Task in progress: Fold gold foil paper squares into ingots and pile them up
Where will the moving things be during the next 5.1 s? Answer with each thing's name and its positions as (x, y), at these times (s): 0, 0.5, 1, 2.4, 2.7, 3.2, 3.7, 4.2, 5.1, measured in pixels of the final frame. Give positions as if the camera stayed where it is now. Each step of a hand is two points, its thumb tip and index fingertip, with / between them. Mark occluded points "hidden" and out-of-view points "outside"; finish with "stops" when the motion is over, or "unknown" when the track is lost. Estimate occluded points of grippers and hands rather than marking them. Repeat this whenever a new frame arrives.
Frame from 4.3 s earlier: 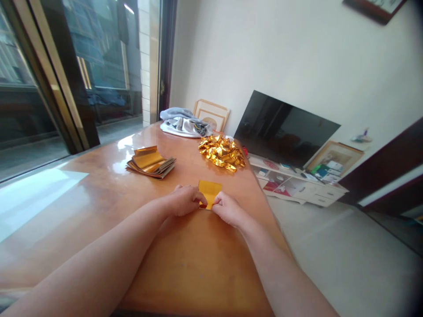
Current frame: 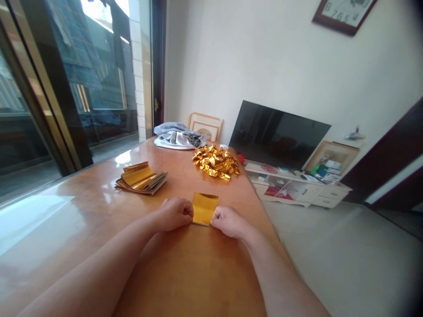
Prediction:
gold foil paper square: (205, 209) (205, 198) (208, 193) (207, 210) (206, 211) stops
left hand: (189, 218)/(191, 219) (201, 201)/(196, 206) (194, 203)/(192, 204) (195, 223)/(196, 227) (196, 223)/(196, 227) (197, 220)/(191, 225) (195, 218)/(189, 223) (195, 219)/(190, 222) (195, 219)/(192, 219)
right hand: (214, 225)/(217, 226) (210, 207)/(213, 212) (216, 201)/(214, 201) (220, 223)/(217, 225) (218, 227)/(216, 227) (217, 225)/(221, 231) (218, 223)/(217, 223) stops

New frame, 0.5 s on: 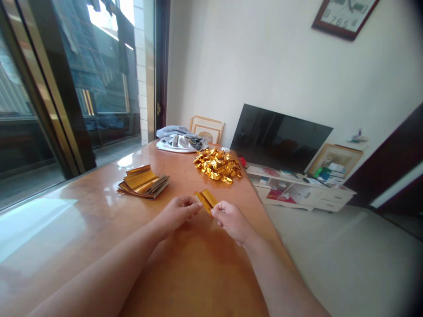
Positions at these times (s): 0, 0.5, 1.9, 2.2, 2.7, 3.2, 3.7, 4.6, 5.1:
gold foil paper square: (207, 202) (211, 197) (210, 214) stops
left hand: (203, 205)/(198, 210) (196, 207)/(195, 208) (197, 227)/(198, 231) (198, 228)/(198, 232) (199, 224)/(193, 230) (197, 222)/(191, 227) (197, 223)/(192, 226) (197, 224)/(194, 223) (206, 228)/(211, 232)
right hand: (213, 211)/(215, 216) (218, 205)/(216, 205) (223, 228)/(219, 229) (220, 232)/(218, 232) (219, 230)/(223, 236) (221, 227)/(219, 228) stops

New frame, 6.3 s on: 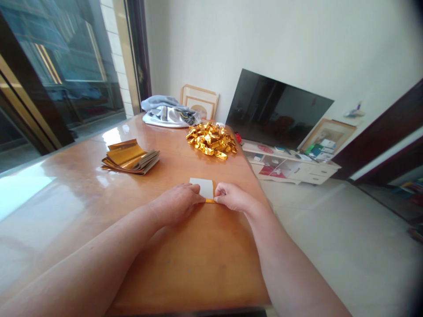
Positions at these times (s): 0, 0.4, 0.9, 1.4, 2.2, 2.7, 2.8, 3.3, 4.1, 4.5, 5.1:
gold foil paper square: (204, 189) (202, 189) (201, 190) (198, 190) (196, 189) (193, 189) (193, 189) (196, 190) (201, 191) stops
left hand: (200, 204)/(200, 211) (201, 206)/(211, 207) (194, 205)/(197, 212) (187, 204)/(190, 208) (181, 201)/(186, 203) (182, 200)/(185, 201) (183, 200)/(184, 201) (186, 200)/(183, 199) (186, 197)/(181, 199) (187, 197)/(180, 199) (185, 191)/(180, 195)
right hand: (218, 202)/(217, 199) (214, 194)/(212, 192) (211, 204)/(211, 203) (207, 205)/(201, 202) (192, 203)/(201, 201) (185, 207)/(191, 199) (186, 206)/(195, 200) (200, 205)/(205, 202) (217, 205)/(221, 204) (221, 204)/(223, 202) (214, 201)/(213, 200)

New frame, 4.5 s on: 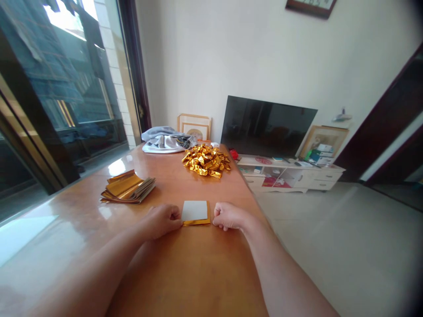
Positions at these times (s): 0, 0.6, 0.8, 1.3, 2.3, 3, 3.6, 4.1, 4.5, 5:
gold foil paper square: (196, 212) (194, 214) (194, 214) (196, 200) (188, 222) (187, 233) (190, 231) (194, 221) (189, 225) (188, 224)
left hand: (182, 222)/(175, 224) (180, 216)/(175, 220) (182, 212)/(176, 220) (188, 202)/(185, 212) (184, 207)/(186, 207) (176, 218)/(182, 217) (183, 223)/(185, 233) (189, 217)/(180, 231) (186, 222)/(181, 231) (186, 220)/(182, 227)
right hand: (216, 226)/(217, 223) (208, 223)/(208, 222) (206, 229)/(207, 225) (204, 206)/(206, 210) (208, 222)/(191, 214) (203, 235)/(195, 236) (208, 239)/(200, 237) (199, 226)/(199, 232) (200, 222)/(204, 222) (192, 242)/(189, 232)

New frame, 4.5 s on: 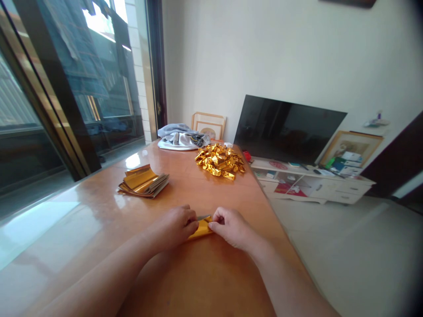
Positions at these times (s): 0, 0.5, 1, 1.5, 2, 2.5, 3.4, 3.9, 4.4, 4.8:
left hand: (199, 224)/(193, 232) (199, 222)/(194, 228) (194, 223)/(194, 227) (194, 221)/(195, 226) (183, 228)/(188, 224) (181, 230)/(185, 229) (187, 229)/(190, 226) (188, 230)/(192, 230) (187, 230)/(189, 223) (191, 221)/(194, 212)
right hand: (213, 225)/(216, 226) (204, 246)/(201, 234) (203, 248)/(202, 229) (202, 247)/(202, 229) (203, 246)/(204, 232) (199, 250)/(203, 229) (200, 252)/(203, 232) (208, 221)/(206, 213) (209, 226)/(208, 224) (208, 224)/(212, 223)

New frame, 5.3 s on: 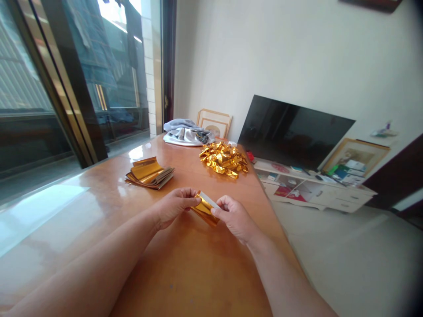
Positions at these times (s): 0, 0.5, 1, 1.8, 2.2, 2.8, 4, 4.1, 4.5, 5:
gold foil paper square: (206, 209) (205, 218) (210, 222) stops
left hand: (203, 201)/(204, 202) (204, 207)/(203, 204) (207, 219)/(209, 221) (204, 224)/(204, 229) (206, 224)/(207, 228) (210, 226)/(211, 230) stops
right hand: (213, 210)/(217, 210) (214, 219)/(214, 219) (213, 220)/(216, 221) (217, 220)/(217, 219) (215, 220)/(217, 216) (218, 219)/(218, 214) stops

